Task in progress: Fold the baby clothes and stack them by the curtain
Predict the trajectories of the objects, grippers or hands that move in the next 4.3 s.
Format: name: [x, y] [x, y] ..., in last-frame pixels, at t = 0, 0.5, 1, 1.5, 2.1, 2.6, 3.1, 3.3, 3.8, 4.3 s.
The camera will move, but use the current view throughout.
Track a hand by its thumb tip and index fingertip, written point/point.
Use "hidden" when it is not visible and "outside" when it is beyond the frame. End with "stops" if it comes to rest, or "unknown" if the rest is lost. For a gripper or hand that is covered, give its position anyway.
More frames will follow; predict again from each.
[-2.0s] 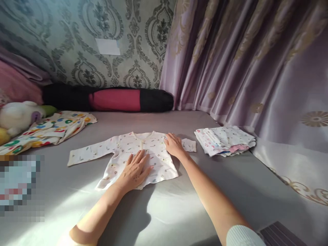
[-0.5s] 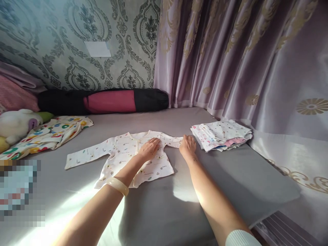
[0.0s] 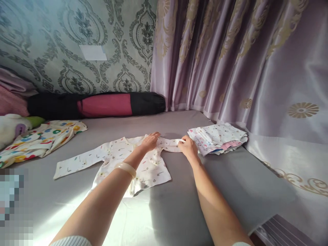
left hand: [155, 139]/[162, 136] [156, 137]/[158, 136] [157, 141]/[159, 140] [161, 148]/[160, 140] [163, 149]/[159, 139] [152, 143]/[153, 139] [122, 152]/[127, 148] [122, 153]/[127, 148] [123, 155]/[126, 141] [123, 157]/[127, 142]
right hand: [181, 143]/[180, 141] [183, 135]/[184, 134] [183, 135]/[187, 134] [174, 125]/[177, 124] [157, 122]/[158, 121] [153, 127]/[155, 126] [142, 134]/[144, 133] [137, 138]/[140, 137] [130, 144]/[130, 143] [129, 147]/[125, 146]

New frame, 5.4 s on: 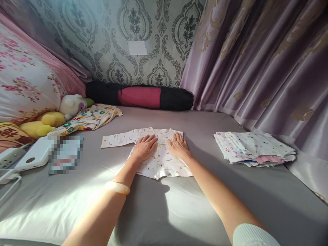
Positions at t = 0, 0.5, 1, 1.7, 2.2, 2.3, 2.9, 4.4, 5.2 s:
left hand: [155, 144]/[158, 139] [154, 149]/[155, 142] [152, 154]/[151, 146] [151, 156]/[151, 147] [152, 156]/[149, 147] [152, 156]/[149, 147] [144, 149]/[148, 149] [108, 142]/[100, 145] [112, 129]/[110, 131]
right hand: [169, 140]/[175, 134] [170, 136]/[176, 132] [166, 135]/[172, 130] [158, 135]/[166, 130] [150, 140]/[152, 133] [150, 140]/[152, 133] [145, 135]/[147, 129] [138, 137]/[141, 131] [137, 137]/[140, 131]

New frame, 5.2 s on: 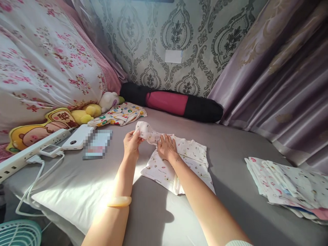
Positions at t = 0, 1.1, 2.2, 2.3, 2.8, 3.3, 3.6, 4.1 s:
left hand: [141, 130]/[138, 131] [165, 152]/[167, 142] [171, 156]/[172, 149] [172, 155]/[173, 150] [178, 150]/[180, 145] [176, 146]/[173, 140] [176, 147]/[173, 141] [174, 147]/[172, 140]
right hand: [159, 141]/[161, 136] [190, 137]/[176, 141] [192, 153]/[192, 149] [191, 153]/[193, 148] [182, 151]/[180, 144] [184, 150]/[189, 144] [186, 150]/[189, 144] [188, 152]/[189, 144]

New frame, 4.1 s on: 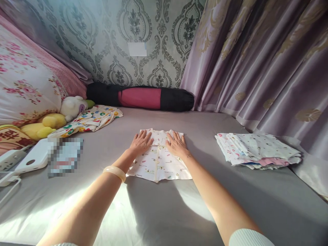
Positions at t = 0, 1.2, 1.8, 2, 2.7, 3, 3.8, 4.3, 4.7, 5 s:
white patterned baby shirt: [159, 154] [158, 153] [159, 153] [158, 153] [159, 153] [159, 153] [158, 154] [159, 152] [161, 145] [161, 143]
left hand: [153, 140]/[151, 134] [137, 148]/[133, 149] [136, 148]/[134, 150] [136, 148]/[133, 152] [136, 158]/[128, 163] [136, 167]/[121, 171] [127, 178]/[135, 167] [132, 161]/[134, 161] [137, 145]/[139, 145] [137, 140]/[140, 140]
right hand: [167, 141]/[168, 134] [185, 149]/[186, 151] [186, 148]/[186, 148] [185, 149]/[186, 150] [186, 158]/[187, 153] [187, 165]/[186, 158] [196, 182]/[184, 170] [189, 166]/[185, 167] [186, 150]/[182, 147] [186, 144]/[182, 140]

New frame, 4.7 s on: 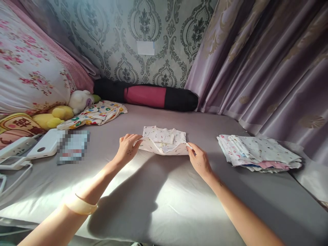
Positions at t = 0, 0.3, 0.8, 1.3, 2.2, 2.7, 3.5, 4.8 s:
left hand: [141, 140]/[143, 140] [142, 136]/[145, 135] [143, 131]/[147, 130] [145, 131]/[148, 130] [145, 128]/[143, 128] [162, 135]/[160, 133] [165, 140]/[165, 135] [163, 136]/[164, 134]
right hand: [189, 148]/[185, 145] [189, 142]/[185, 139] [187, 137]/[182, 132] [185, 136]/[181, 134] [186, 134]/[186, 135] [175, 129]/[172, 128] [167, 124]/[164, 123] [164, 137]/[163, 133]

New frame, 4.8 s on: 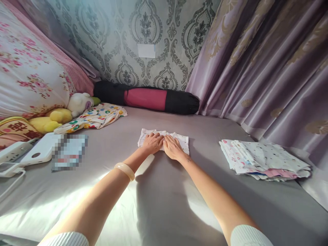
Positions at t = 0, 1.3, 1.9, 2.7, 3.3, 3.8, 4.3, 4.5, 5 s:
left hand: [163, 140]/[164, 138] [151, 140]/[150, 134] [152, 139]/[151, 132] [154, 141]/[153, 136] [156, 144]/[157, 137] [156, 144]/[158, 137] [157, 145]/[159, 139] [154, 142]/[156, 137] [140, 135]/[145, 129]
right hand: [164, 141]/[163, 137] [179, 144]/[180, 137] [181, 142]/[184, 136] [176, 142]/[179, 136] unknown

